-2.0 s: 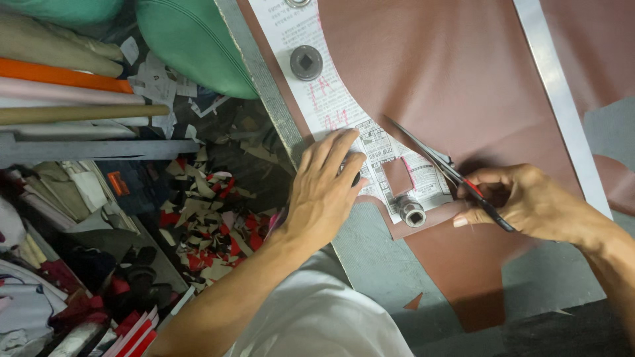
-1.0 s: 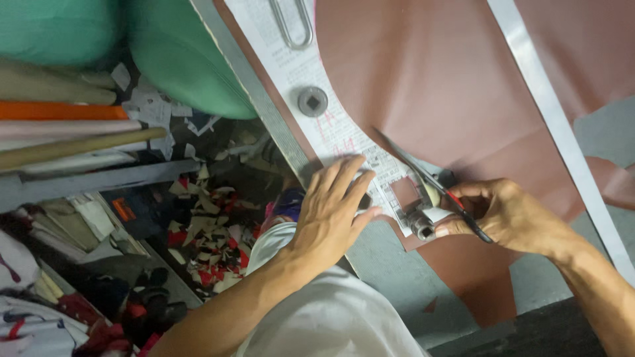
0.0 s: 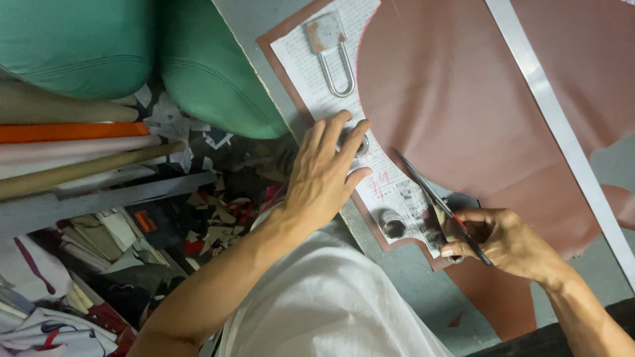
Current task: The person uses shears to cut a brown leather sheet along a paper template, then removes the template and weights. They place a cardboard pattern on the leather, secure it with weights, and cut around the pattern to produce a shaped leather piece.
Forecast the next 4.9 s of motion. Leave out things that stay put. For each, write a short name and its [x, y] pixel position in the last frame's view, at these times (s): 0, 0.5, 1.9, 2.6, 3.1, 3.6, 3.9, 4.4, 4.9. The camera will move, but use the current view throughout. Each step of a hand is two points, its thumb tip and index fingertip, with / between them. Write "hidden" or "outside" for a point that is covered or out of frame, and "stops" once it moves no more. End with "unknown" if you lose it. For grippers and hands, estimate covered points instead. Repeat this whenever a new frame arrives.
shears with red and black handles: [440, 203] [430, 202] [403, 183] [392, 174] [384, 168] [375, 161] [370, 156] [362, 147] [357, 135]
left hand: [367, 173]/[364, 123] [359, 172]/[361, 132] [352, 174]/[351, 138] [344, 179]/[350, 138] [332, 175]/[344, 140] [337, 166]/[346, 114] [331, 106]/[361, 27] [327, 110]/[365, 9] [325, 111]/[368, 4]
right hand: [444, 249]/[448, 232] [428, 247]/[434, 230] [389, 226]/[402, 220] [377, 219]/[390, 213] [366, 212]/[378, 214] [354, 206]/[360, 202] [347, 199]/[355, 201] [337, 187]/[340, 190] [330, 169]/[331, 178]

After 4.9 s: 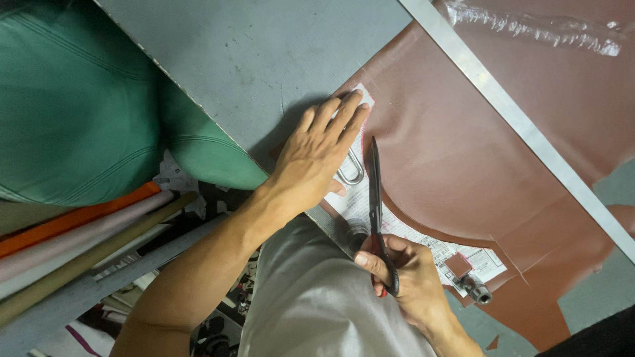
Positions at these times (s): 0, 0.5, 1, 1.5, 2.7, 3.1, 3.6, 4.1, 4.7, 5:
shears with red and black handles: [375, 214] [367, 208] [359, 199] [357, 190] [356, 176] [398, 177] [436, 150] [422, 140] [414, 129] [447, 149]
left hand: [340, 193]/[364, 106] [341, 193]/[364, 106] [341, 190]/[364, 106] [340, 189]/[364, 106] [331, 175]/[363, 104] [338, 190]/[363, 105] [341, 192]/[362, 104] [340, 194]/[363, 104] [339, 193]/[360, 104] [343, 183]/[358, 128]
right hand: [358, 255]/[359, 255] [345, 245]/[347, 246] [336, 231]/[337, 235] [332, 220]/[333, 224] [332, 204]/[330, 207] [394, 217]/[389, 218] [446, 200]/[448, 181] [430, 194]/[434, 174] [416, 181]/[420, 165] [444, 207]/[449, 180]

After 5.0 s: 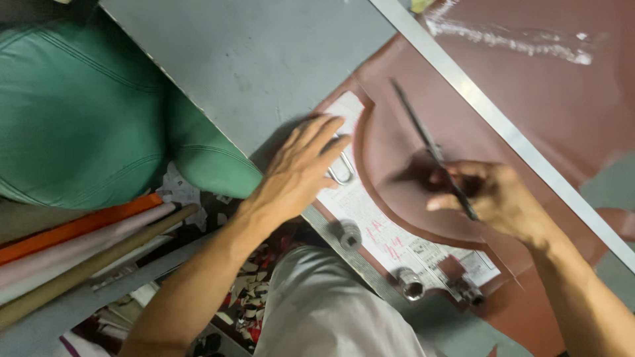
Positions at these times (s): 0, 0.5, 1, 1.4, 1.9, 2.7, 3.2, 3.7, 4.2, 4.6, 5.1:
shears with red and black handles: [435, 152] [573, 306] outside outside outside outside outside hidden hidden hidden hidden
silver long-shackle padlock: [338, 167] [345, 151] [533, 294] [542, 256] [541, 222] outside stops
steel socket weight: [469, 291] [469, 291] [469, 291] [469, 291] [469, 291] [469, 291] [471, 292] [518, 293] [535, 311] stops
shiny steel socket weight: [409, 284] [409, 284] [409, 284] [409, 284] [409, 284] [409, 284] [409, 284] [409, 284] [409, 284] [428, 281] [608, 256]
dark socket weight with square hole: [348, 236] [348, 236] [348, 236] [348, 236] [348, 236] [348, 236] [348, 236] [348, 236] [348, 236] [343, 220] [562, 253]
white marking pencil: hidden outside outside outside outside outside outside outside [495, 294] [467, 306] outside
left hand: [336, 184]/[349, 131] [350, 161]/[332, 145] [515, 298]/[510, 283] [539, 264]/[526, 248] [545, 230]/[525, 218] [596, 247]/[577, 238] [488, 289]/[471, 298] [518, 302]/[518, 295] [393, 293]/[379, 296] [356, 221]/[349, 205] [557, 258]/[557, 234]
right hand: [433, 207]/[438, 182] [547, 342]/[561, 322] [632, 306]/outside outside outside outside outside [616, 113]/[625, 103] [467, 259]/[460, 249] [443, 289]/[437, 258] [599, 263]/[607, 237]

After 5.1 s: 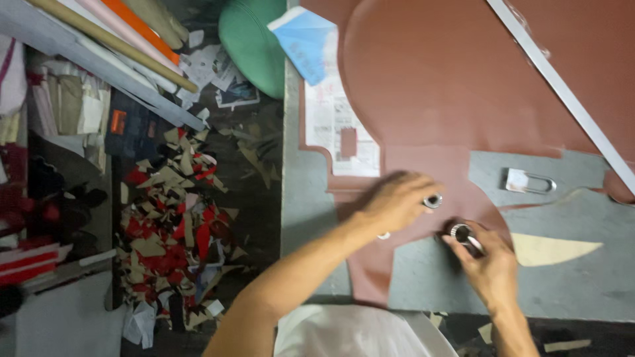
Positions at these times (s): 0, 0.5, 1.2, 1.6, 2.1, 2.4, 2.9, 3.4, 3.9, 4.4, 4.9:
curved newspaper template: [327, 109] [289, 132] [286, 137] [286, 134] [283, 134] [289, 143] [293, 144] [293, 145] [304, 178] [309, 215] [321, 218]
white marking pencil: [473, 243] [477, 222] [385, 177] [363, 182] [352, 182] [351, 182] [349, 191] [364, 183] [359, 160] [355, 174] [351, 189]
left hand: [425, 210]/[437, 185] [323, 169]/[309, 138] [331, 180]/[325, 157] [331, 184]/[338, 162] [335, 187]/[322, 149] [338, 185]/[332, 149] [339, 192]/[340, 153] [338, 192]/[339, 152] [349, 227]/[357, 191] [353, 277]/[367, 245] [317, 213]/[317, 200]
right hand: [451, 240]/[469, 224] [463, 223]/[471, 192] [372, 175]/[369, 175] [359, 182]/[358, 172] [349, 183]/[348, 172] [348, 183]/[347, 172] [347, 191]/[345, 181] [358, 186]/[358, 178] [358, 162]/[355, 153] [312, 218]/[293, 208] [341, 186]/[335, 175]

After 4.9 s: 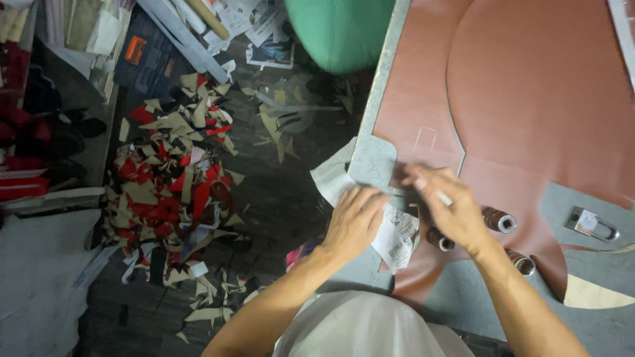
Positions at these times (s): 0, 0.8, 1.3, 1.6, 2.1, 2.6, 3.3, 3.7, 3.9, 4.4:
curved newspaper template: [372, 213] [376, 217] [376, 217] [373, 219] [335, 188] [428, 244] outside outside outside outside
white marking pencil: [440, 195] [425, 130] [430, 135] [486, 214] outside outside outside outside outside outside
left hand: [380, 209]/[384, 196] [401, 173]/[388, 127] [399, 170]/[387, 128] [386, 211]/[380, 178] [313, 186]/[308, 172] [441, 244]/[441, 233] outside outside outside outside
right hand: [415, 187]/[409, 174] [417, 127]/[415, 124] [418, 132]/[419, 129] [471, 202]/[469, 201] [562, 354]/[558, 344] outside outside outside outside outside

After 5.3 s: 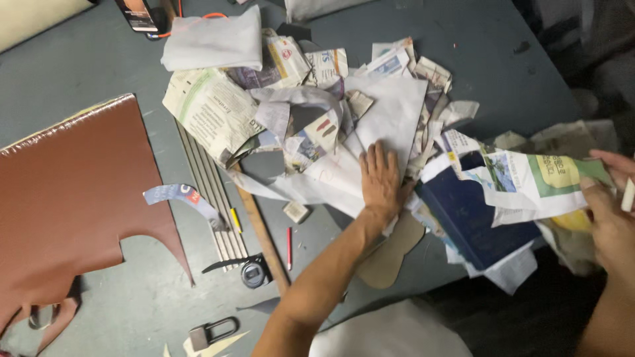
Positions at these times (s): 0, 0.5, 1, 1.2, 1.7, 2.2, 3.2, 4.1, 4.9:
curved newspaper template: [526, 180] [520, 88] [404, 95] [401, 106] [430, 90] [428, 92] [428, 92] hidden hidden
white marking pencil: [628, 194] [496, 152] [408, 124] [413, 141] [421, 130] [402, 151] [367, 190] [156, 272] outside
large white cloth piece: [367, 144] [330, 136] [301, 123] [304, 125] [305, 134] [302, 140] [301, 128] hidden hidden
stack of newspaper patterns: [429, 99] [429, 99] [429, 99] [411, 95] [432, 86] [431, 84] [431, 84] hidden hidden
left hand: [410, 183]/[389, 152] [320, 152]/[314, 152] [279, 166]/[276, 169] [283, 166]/[278, 167] [283, 177]/[276, 168] [281, 189]/[271, 176] [279, 317]/[277, 307] outside outside
right hand: [589, 184]/[597, 161] [570, 84]/[574, 63] [404, 132]/[393, 130] [406, 160]/[394, 148] [411, 149]/[403, 132] [339, 165]/[340, 152] [352, 207]/[354, 197] [172, 285]/[155, 283] outside

